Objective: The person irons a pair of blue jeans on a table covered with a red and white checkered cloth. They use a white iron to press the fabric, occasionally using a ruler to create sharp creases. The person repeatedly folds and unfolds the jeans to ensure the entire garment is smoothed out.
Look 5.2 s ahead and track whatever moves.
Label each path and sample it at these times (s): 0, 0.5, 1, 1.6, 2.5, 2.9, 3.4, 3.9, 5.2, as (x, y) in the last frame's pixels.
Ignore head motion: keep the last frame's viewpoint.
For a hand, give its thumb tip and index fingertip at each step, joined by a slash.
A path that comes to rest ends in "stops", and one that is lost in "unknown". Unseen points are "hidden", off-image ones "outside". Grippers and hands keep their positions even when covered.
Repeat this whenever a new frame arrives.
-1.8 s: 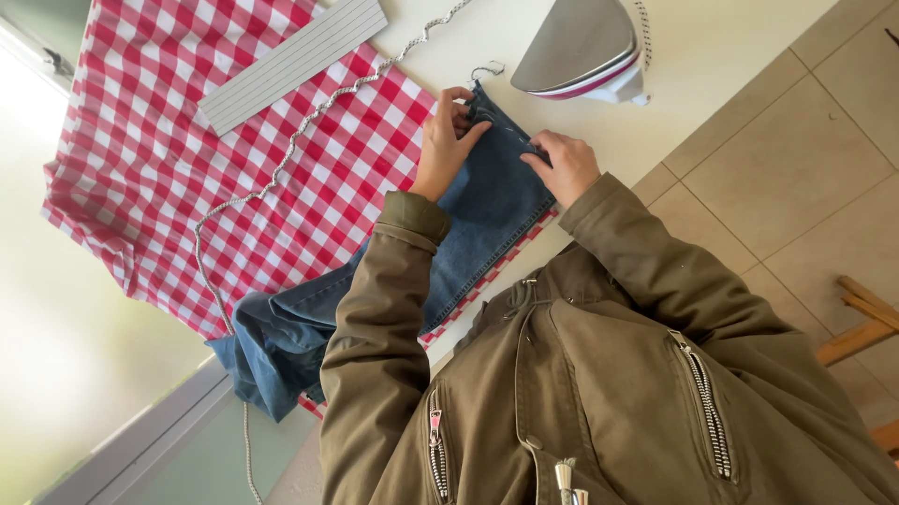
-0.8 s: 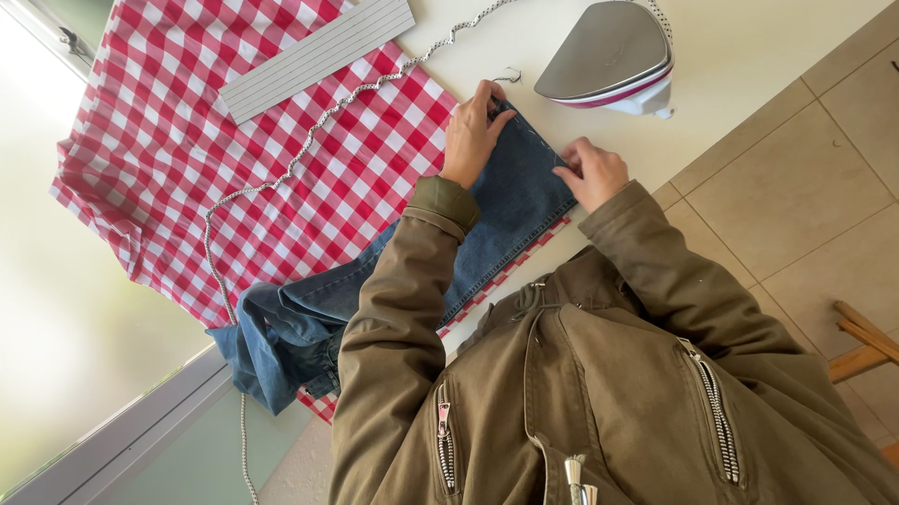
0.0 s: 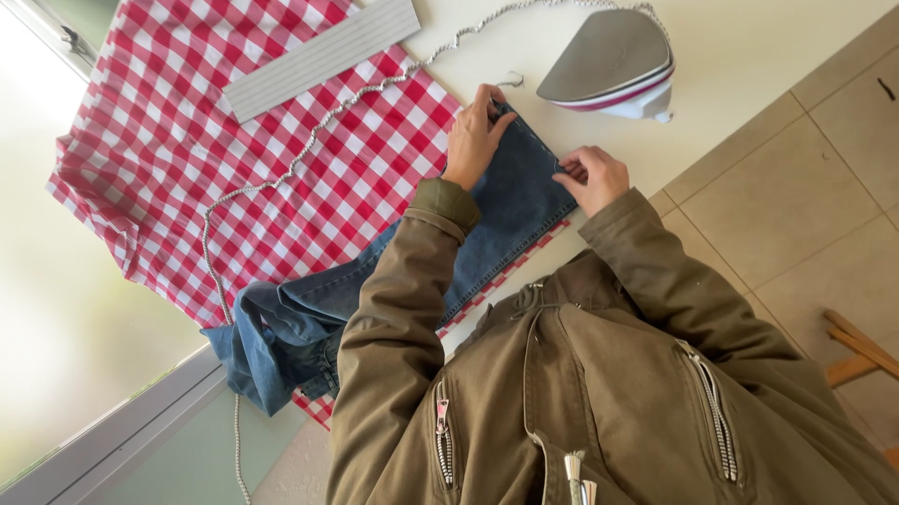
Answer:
blue jeans: (346, 288) (347, 290) (347, 295) (364, 295) (371, 295) (375, 286) (387, 285) (387, 278) (374, 286)
left hand: (514, 116)/(498, 100) (513, 114)/(495, 99) (488, 131)/(472, 106) (515, 217)/(512, 181) (475, 229)/(467, 191) (508, 180)/(505, 148) (537, 198)/(503, 150) (527, 196)/(506, 154) (537, 194)/(494, 148)
right hand: (557, 180)/(567, 165) (559, 177)/(575, 172) (508, 192)/(503, 147) (506, 180)/(500, 140) (493, 191)/(494, 140) (556, 230)/(542, 201) (547, 202)/(547, 182) (537, 201)/(548, 189) (599, 165)/(631, 135)

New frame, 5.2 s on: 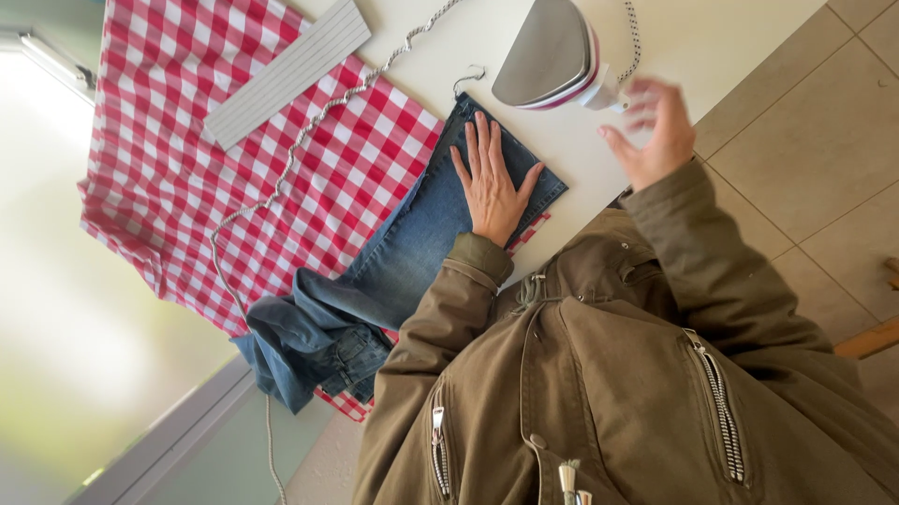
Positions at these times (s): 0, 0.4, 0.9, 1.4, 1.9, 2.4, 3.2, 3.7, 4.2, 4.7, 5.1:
white and magenta iron: (555, 60) (551, 55) (578, 176) (551, 167) (540, 164) (546, 162) (551, 153) (553, 147) (548, 140) (582, 166) (633, 152)
left hand: (540, 165)/(488, 122) (551, 186)/(490, 122) (508, 161)/(498, 128) (484, 164)/(476, 137) (489, 149)/(482, 128) (486, 111)/(481, 109) (484, 101)/(470, 107) (474, 103)/(467, 101) (485, 111)/(472, 100) (487, 117)/(480, 99) (495, 116)/(480, 103)
right hand: (603, 126)/(635, 88) (574, 106)/(590, 76) (588, 189)/(620, 170) (562, 175)/(591, 158) (553, 170)/(584, 158) (557, 173)/(587, 156) (555, 166)/(586, 155) (558, 162)/(587, 144) (551, 153)/(579, 135) (581, 186)/(611, 169) (632, 171)/(671, 153)

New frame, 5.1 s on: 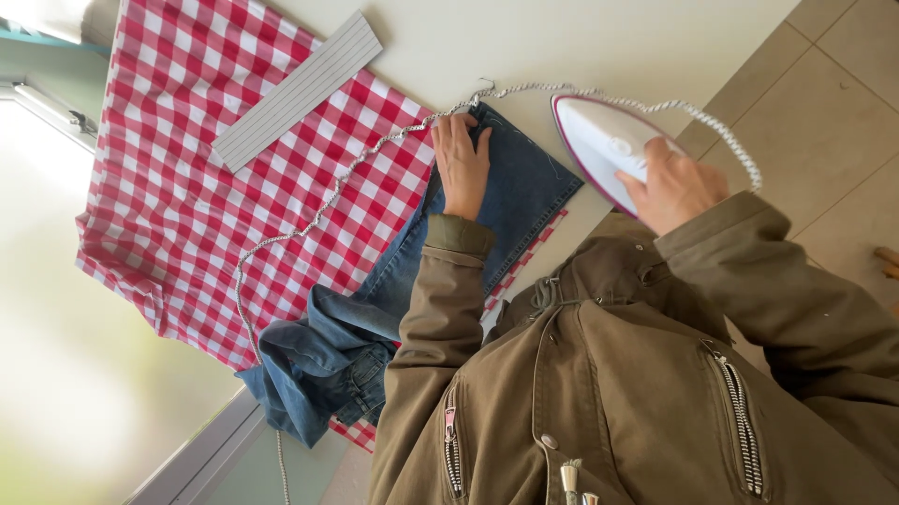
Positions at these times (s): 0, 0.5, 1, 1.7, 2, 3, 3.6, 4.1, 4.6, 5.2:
blue jeans: (388, 295) (388, 298) (385, 297) (371, 312) (376, 310) (392, 319) (387, 308) (389, 312) (389, 315) (382, 309)
white and magenta iron: (618, 154) (604, 170) (581, 169) (567, 180) (559, 179) (547, 189) (534, 189) (525, 197) (495, 118) (501, 73)
left hand: (485, 131)/(470, 119) (488, 126)/(474, 124) (485, 120)/(476, 104) (475, 126)/(473, 116) (475, 121)/(473, 115) (463, 167)/(457, 152) (475, 157)/(467, 141) (472, 159)/(464, 143) (477, 168)/(467, 150) (471, 191)/(453, 177)
right hand: (620, 175)/(656, 157) (590, 194)/(618, 177) (560, 199)/(586, 180) (553, 204)/(579, 180) (538, 197)/(564, 187) (515, 183)/(540, 170) (536, 179)/(564, 164) (538, 179)/(565, 162) (568, 105)/(581, 71) (556, 90)/(563, 56)

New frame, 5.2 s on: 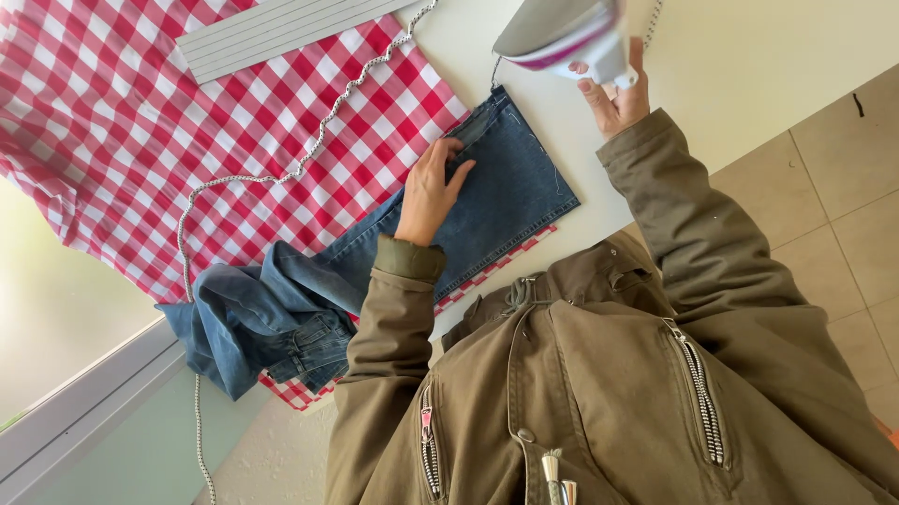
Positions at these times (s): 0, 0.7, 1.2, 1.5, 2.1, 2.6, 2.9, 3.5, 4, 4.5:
blue jeans: (351, 262) (380, 256) (400, 257) (333, 266) (317, 238) (357, 252) (341, 242) (370, 237) (337, 245) (345, 249)
left hand: (471, 163)/(457, 145) (512, 282)/(522, 256) (409, 212)/(391, 186) (266, 236)/(251, 218) (410, 216)/(396, 159) (420, 281)/(415, 277) (431, 222)/(418, 215) (355, 236)/(347, 240) (431, 250)/(432, 199) (449, 267)/(451, 261)
right hand: (579, 85)/(595, 53) (589, 256)/(565, 244) (580, 252)/(559, 244) (510, 243)/(489, 235) (502, 211)/(490, 203) (526, 190)/(520, 185) (507, 213)/(483, 200) (485, 238)/(459, 234) (502, 242)/(478, 231) (501, 165)/(497, 128)

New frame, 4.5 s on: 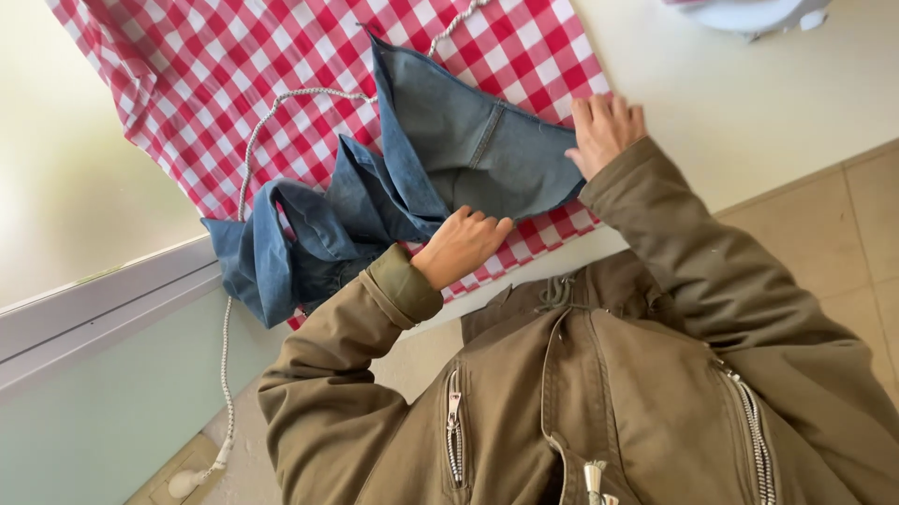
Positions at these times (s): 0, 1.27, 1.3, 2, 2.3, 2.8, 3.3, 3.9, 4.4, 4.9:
blue jeans: (393, 194) (401, 200) (401, 200) (410, 204) (409, 203) (392, 199) (425, 201) (432, 206) stops
left hand: (491, 237)/(495, 233) (462, 224)/(472, 205) (461, 226)/(470, 207) (403, 150)/(400, 134) (383, 152)/(384, 140) (504, 214)/(516, 176) (481, 117)/(498, 106) (488, 136)/(498, 127) (488, 143)/(492, 142) (479, 142)/(482, 137)
right hand: (571, 149)/(579, 109) (550, 108)/(563, 98) (551, 108)/(564, 98) (527, 230)/(516, 222) (524, 236)/(510, 225) (569, 215)/(558, 197) (571, 172)/(581, 164) (571, 188)/(569, 185) (532, 159)/(524, 147) (533, 159)/(519, 143)

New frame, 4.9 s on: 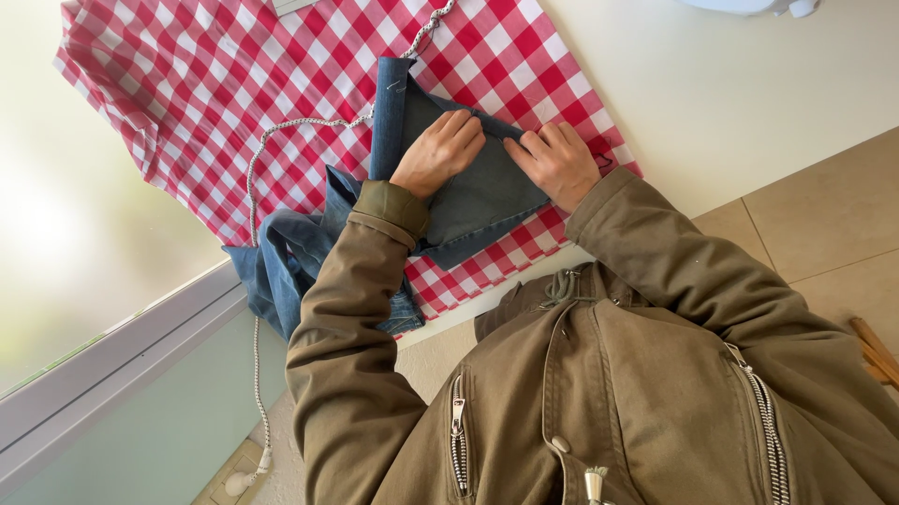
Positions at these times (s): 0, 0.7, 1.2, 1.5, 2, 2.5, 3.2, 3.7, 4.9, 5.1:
blue jeans: (433, 217) (388, 206) (387, 205) (385, 206) (390, 206) (394, 213) stops
left hand: (468, 144)/(470, 139) (500, 182)/(498, 128) (495, 186)/(496, 132) (493, 187)/(495, 133) (532, 205)/(496, 131) (560, 189)/(492, 130) (561, 190)/(493, 129) (550, 193)/(542, 166) (556, 214)/(569, 186) (563, 199)/(559, 154)
right hand: (529, 152)/(510, 138) (538, 153)/(517, 139) (570, 168)/(562, 161) (577, 174)/(587, 159) (579, 176)/(587, 149) (579, 175)/(579, 169) (584, 176)/(573, 169) (583, 172)/(575, 166) (582, 176)/(574, 166) (587, 178)/(575, 167)

